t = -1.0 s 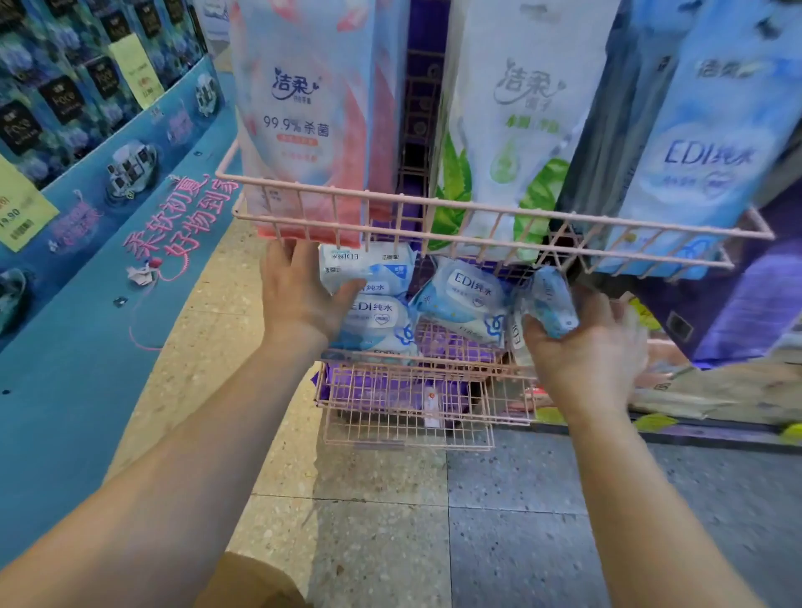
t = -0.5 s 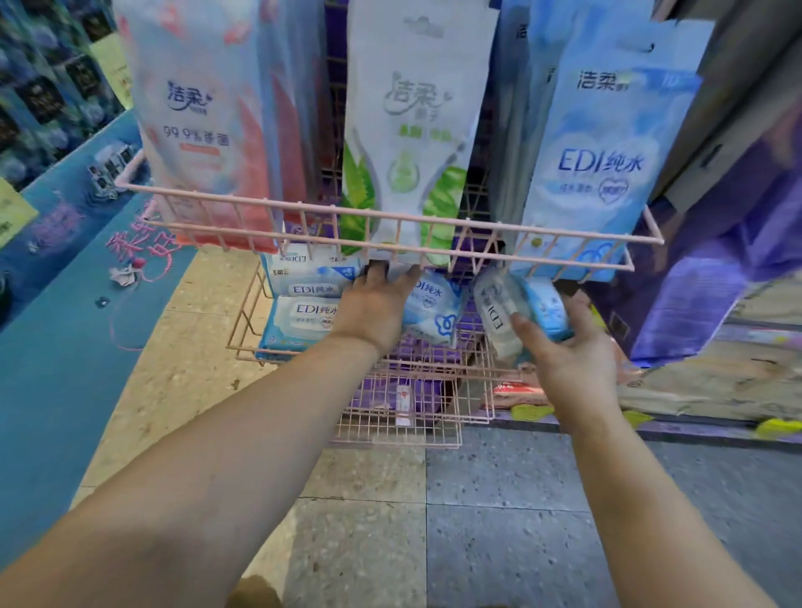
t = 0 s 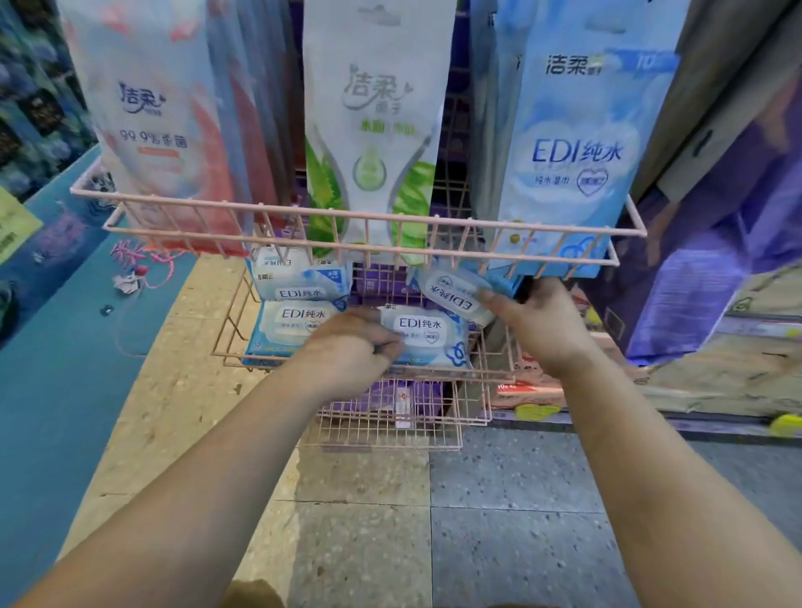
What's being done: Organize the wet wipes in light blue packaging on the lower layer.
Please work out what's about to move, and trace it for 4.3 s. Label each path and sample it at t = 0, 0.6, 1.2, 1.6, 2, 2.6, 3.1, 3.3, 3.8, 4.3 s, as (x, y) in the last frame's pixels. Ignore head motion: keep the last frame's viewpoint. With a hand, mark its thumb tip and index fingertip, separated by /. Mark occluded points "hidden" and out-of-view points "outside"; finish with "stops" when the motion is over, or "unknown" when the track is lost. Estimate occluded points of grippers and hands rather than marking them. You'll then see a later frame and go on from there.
light blue EDI wet wipes pack: (464, 290) (417, 343) (420, 279) (422, 284) (419, 283) stops
light blue EDI wet wipes pack: (299, 275) (299, 275) (299, 275) (299, 275) (285, 272) (315, 276) stops
left hand: (401, 337)/(407, 322) (409, 345)/(400, 301) (394, 273)/(386, 274) (399, 298)/(393, 292) (326, 283)/(332, 269) (303, 269)/(288, 280) (271, 250)/(270, 264) (287, 243)/(272, 280) (281, 253)/(278, 283) (303, 264)/(297, 265)
right hand: (478, 290)/(485, 270) (435, 333)/(417, 335) (462, 274)/(456, 282) (454, 290)/(446, 296) (460, 289)/(458, 290) (445, 284)/(442, 291) (428, 281)/(434, 280) (429, 280)/(433, 279) (429, 279)/(433, 281) (445, 282)/(445, 285)

